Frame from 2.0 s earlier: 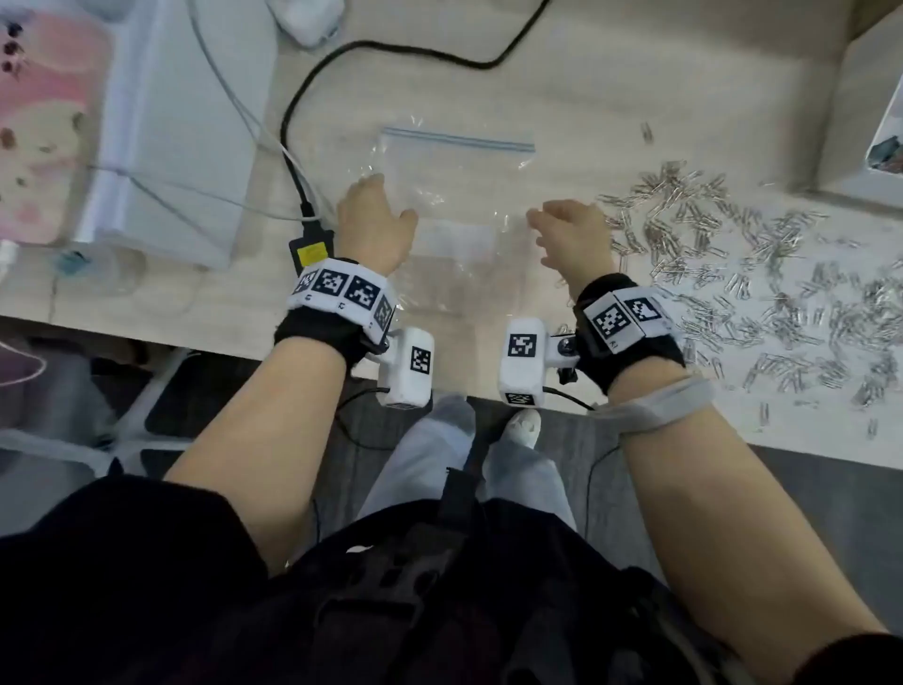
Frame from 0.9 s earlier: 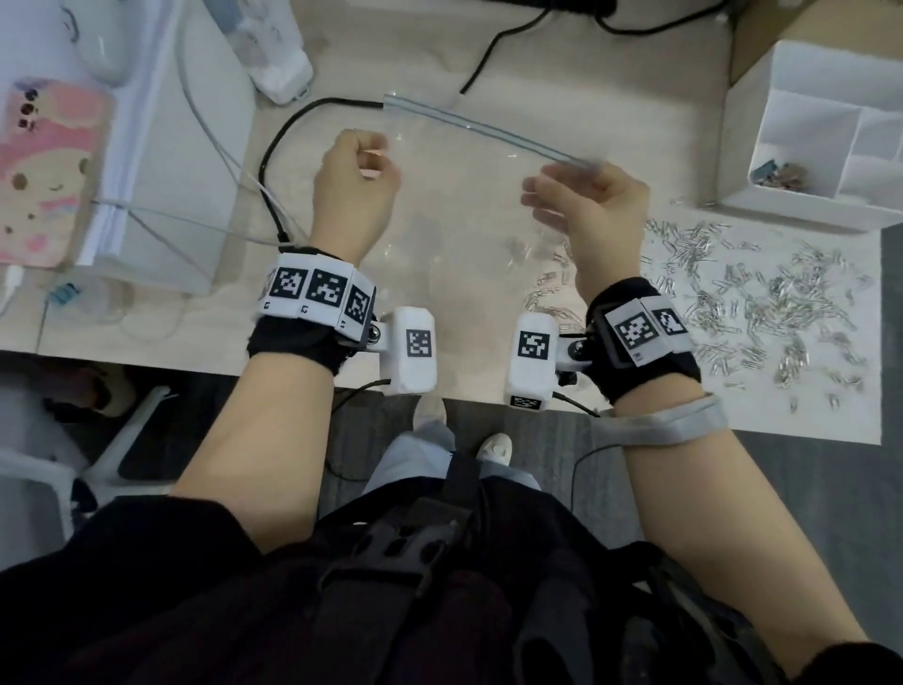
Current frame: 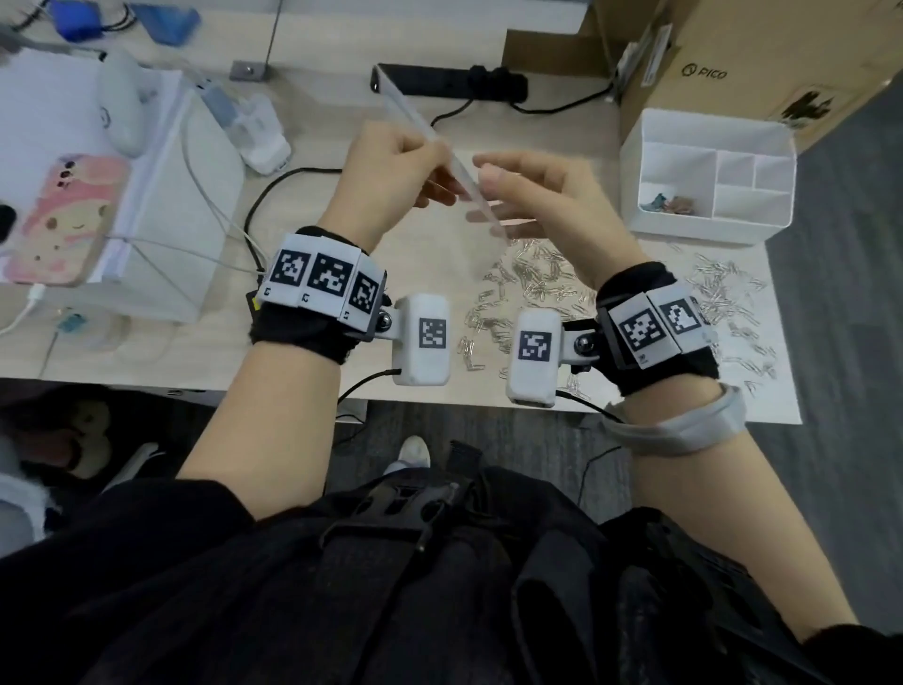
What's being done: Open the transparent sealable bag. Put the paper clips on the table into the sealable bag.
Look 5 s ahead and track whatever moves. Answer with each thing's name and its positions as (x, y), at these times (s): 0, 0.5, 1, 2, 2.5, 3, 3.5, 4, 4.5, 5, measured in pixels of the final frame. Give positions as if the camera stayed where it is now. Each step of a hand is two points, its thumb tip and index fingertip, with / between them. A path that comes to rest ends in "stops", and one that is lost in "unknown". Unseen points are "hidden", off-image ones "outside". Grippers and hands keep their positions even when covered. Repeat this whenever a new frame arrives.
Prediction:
clear zip bag with blue seal: (449, 177) (453, 182) (463, 199) (446, 200) (459, 228) (467, 238) (507, 269) (573, 342) (544, 407) (537, 469)
left hand: (445, 153)/(459, 178) (479, 159)/(467, 190) (477, 177)/(473, 208) (424, 210)/(412, 229) (371, 196)/(375, 221) (386, 217)/(397, 216) (461, 237)/(465, 248) (552, 302)/(555, 308) (523, 342)/(523, 362) (524, 400)/(534, 424)
right hand: (478, 178)/(472, 169) (468, 187)/(459, 190) (476, 199)/(470, 222) (479, 217)/(482, 207) (547, 245)/(543, 245) (547, 247)/(544, 241) (581, 250)/(567, 251) (521, 397)/(639, 297) (515, 426)/(585, 392) (486, 513)/(586, 470)

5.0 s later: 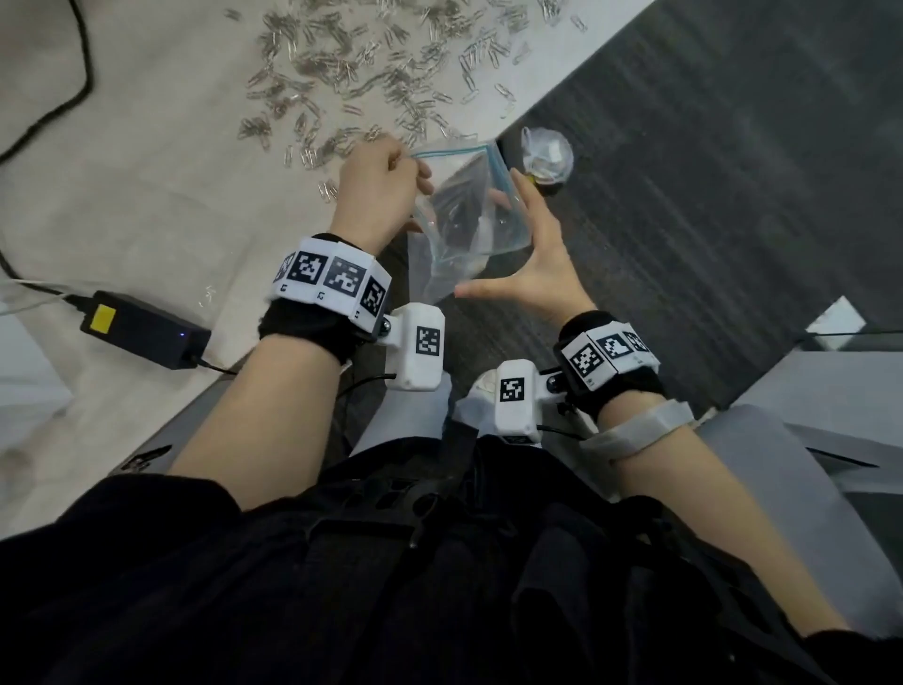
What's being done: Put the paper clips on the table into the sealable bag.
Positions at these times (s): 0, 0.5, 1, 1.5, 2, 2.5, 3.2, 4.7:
clear zip bag with blue seal: (466, 215) (463, 214) (449, 229) (453, 260) (448, 260) (441, 260) (438, 255) (445, 251)
small bunch of paper clips: hidden hidden (304, 145) (304, 145) (299, 141) (307, 166) (384, 202) hidden
bunch of silver paper clips: hidden hidden (361, 143) (361, 143) (361, 143) (361, 143) (361, 143) (393, 169)
left hand: (401, 164)/(425, 174) (410, 168)/(431, 176) (394, 178)/(400, 175) (284, 146)/(265, 112) (345, 164)/(311, 131) (364, 205)/(351, 167) (415, 232)/(418, 219) (431, 200)/(426, 185)
right hand: (453, 289)/(510, 180) (436, 257)/(478, 202) (440, 253)/(475, 222) (449, 278)/(483, 255) (438, 273)/(472, 254) (429, 271)/(464, 253) (418, 263)/(455, 247) (432, 258)/(465, 243)

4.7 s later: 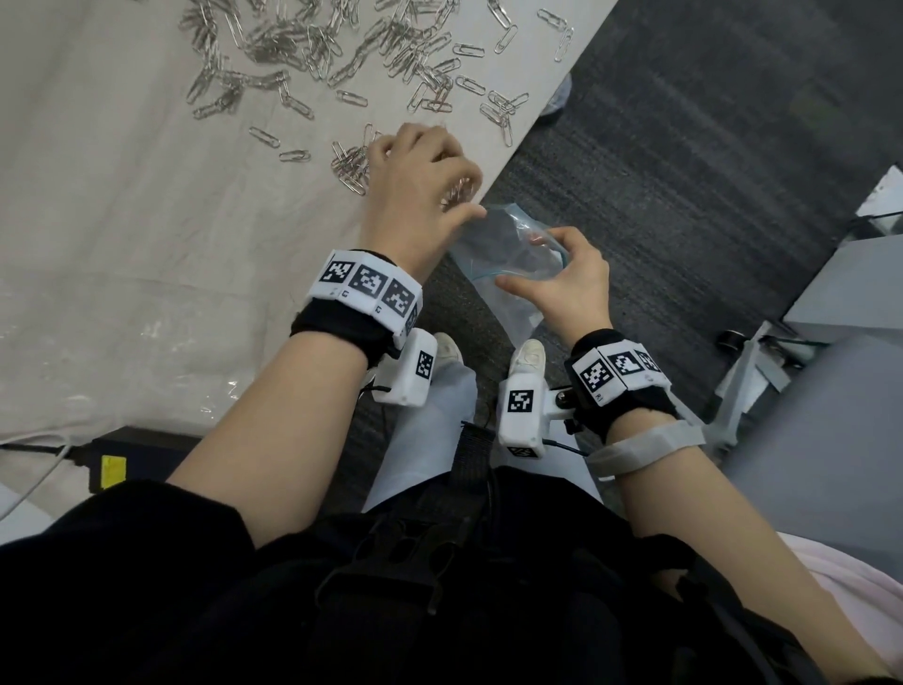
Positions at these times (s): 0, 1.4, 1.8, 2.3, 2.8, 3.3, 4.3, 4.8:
clear zip bag with blue seal: (508, 261) (500, 268) (497, 269) (497, 268) (497, 268) (495, 271) (504, 256) (500, 239)
bunch of silver paper clips: (444, 184) (459, 230) (448, 233) (455, 231) hidden hidden hidden hidden
large bunch of silver paper clips: hidden hidden hidden (244, 87) (244, 87) (244, 87) (244, 87) (249, 15)
left hand: (488, 205)/(472, 184) (478, 252)/(477, 228) (459, 222)/(456, 194) (463, 253)/(461, 201) (444, 231)/(469, 210) (354, 230)/(365, 218) (300, 133)/(270, 86) (334, 93)/(248, 38)
right hand: (495, 275)/(531, 244) (484, 275)/(519, 238) (481, 274)/(514, 244) (481, 275)/(515, 243) (483, 276)/(515, 247) (484, 277)/(517, 246) (491, 261)/(524, 231) (475, 242)/(515, 211)

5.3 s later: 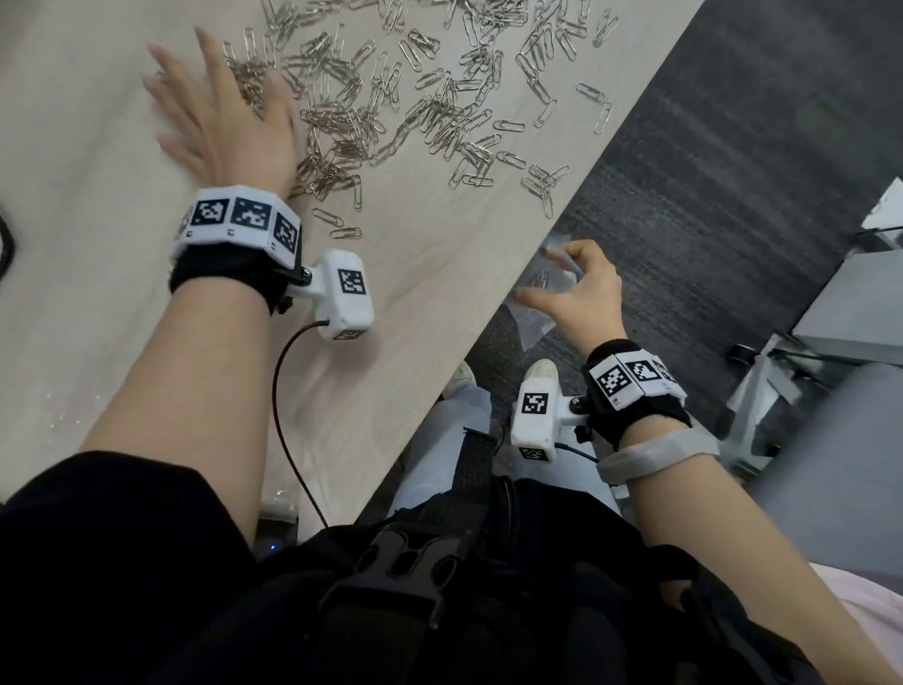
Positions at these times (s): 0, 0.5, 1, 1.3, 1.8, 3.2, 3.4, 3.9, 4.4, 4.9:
clear zip bag with blue seal: (543, 287) (543, 289) (548, 299) (552, 303) (551, 316) (545, 311) stops
large bunch of silver paper clips: (317, 134) (369, 153) (393, 188) (419, 198) (403, 243) (459, 259) (468, 263) (510, 277) (522, 274) (500, 278)
left hand: (277, 74)/(205, 33) (399, 167)/(364, 115) (439, 203)/(387, 129) (441, 221)/(437, 180) (428, 245)/(372, 198) (493, 270)/(468, 215) (491, 271)/(488, 241) (526, 296)/(531, 276) (540, 306)/(549, 280) (430, 276)/(358, 226)
right hand: (515, 290)/(550, 258) (513, 288)/(554, 259) (529, 308)/(568, 280) (535, 314)/(573, 288) (536, 322)/(575, 295) (531, 318)/(574, 290) stops

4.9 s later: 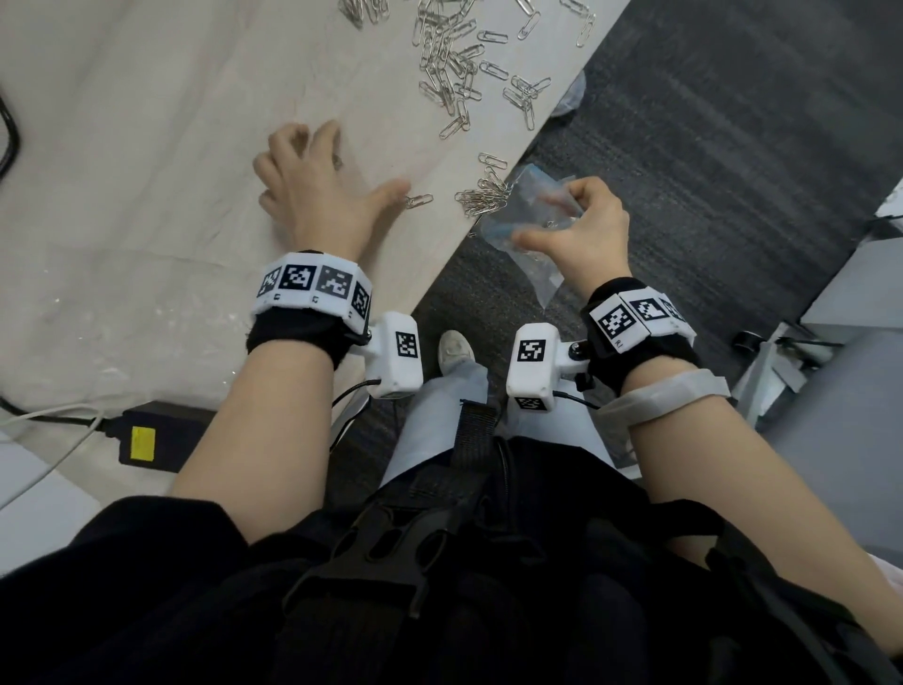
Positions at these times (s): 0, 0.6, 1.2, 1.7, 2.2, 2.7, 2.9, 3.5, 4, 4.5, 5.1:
clear zip bag with blue seal: (531, 226) (527, 225) (533, 223) (538, 223) (537, 225) (575, 237) (613, 219) (623, 223) (589, 213) (570, 167) (546, 175)
large bunch of silver paper clips: (483, 195) (486, 194) (495, 188) (541, 216) hidden hidden hidden hidden hidden hidden hidden
left hand: (411, 181)/(343, 133) (466, 197)/(467, 169) (501, 204)/(502, 176) (513, 213)/(525, 189) (503, 192)/(511, 162) (563, 222)/(527, 263) (563, 230)/(563, 253) (557, 248)/(556, 274) (539, 248)/(544, 279) (528, 229)/(530, 255) (509, 189)/(493, 216)
right hand: (515, 230)/(554, 202) (515, 231)/(553, 201) (514, 231)/(554, 203) (513, 232)/(553, 204) (518, 235)/(560, 209) (559, 248)/(609, 223) (604, 235)/(648, 222) (693, 198)/(665, 213) (621, 198)/(617, 199) (510, 254)/(610, 158) (492, 201)/(574, 137)

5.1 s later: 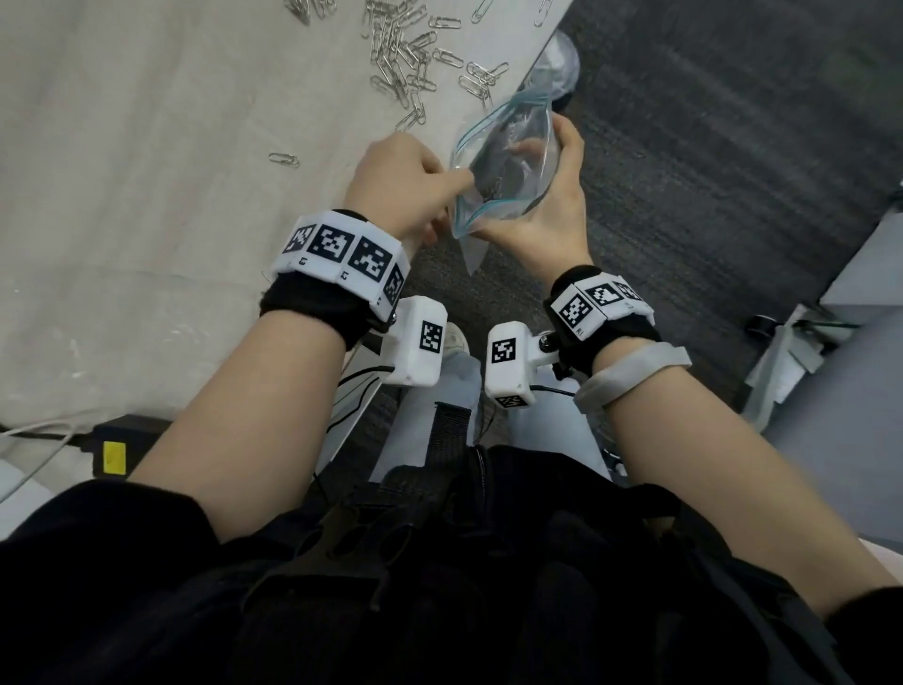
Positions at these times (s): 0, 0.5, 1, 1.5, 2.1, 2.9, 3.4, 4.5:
clear zip bag with blue seal: (505, 167) (513, 192) (531, 181) (520, 171) (512, 184) (512, 203) (502, 217) (499, 227)
silver paper clip: (284, 160) (284, 160) (284, 160) (284, 160) (284, 160) (284, 160) (293, 162) (506, 169)
left hand: (468, 183)/(454, 212) (469, 185)/(466, 200) (488, 185)/(487, 187) (483, 195)/(480, 194) (476, 193)/(473, 190) (481, 185)/(461, 209) (296, 166)/(285, 138) (500, 173)/(513, 160)
right hand: (447, 197)/(536, 124) (489, 227)/(556, 172) (469, 255)/(592, 138) (462, 257)/(581, 98) (471, 244)/(560, 140) (497, 245)/(548, 172) (495, 256)/(546, 193) (494, 251)/(531, 194)

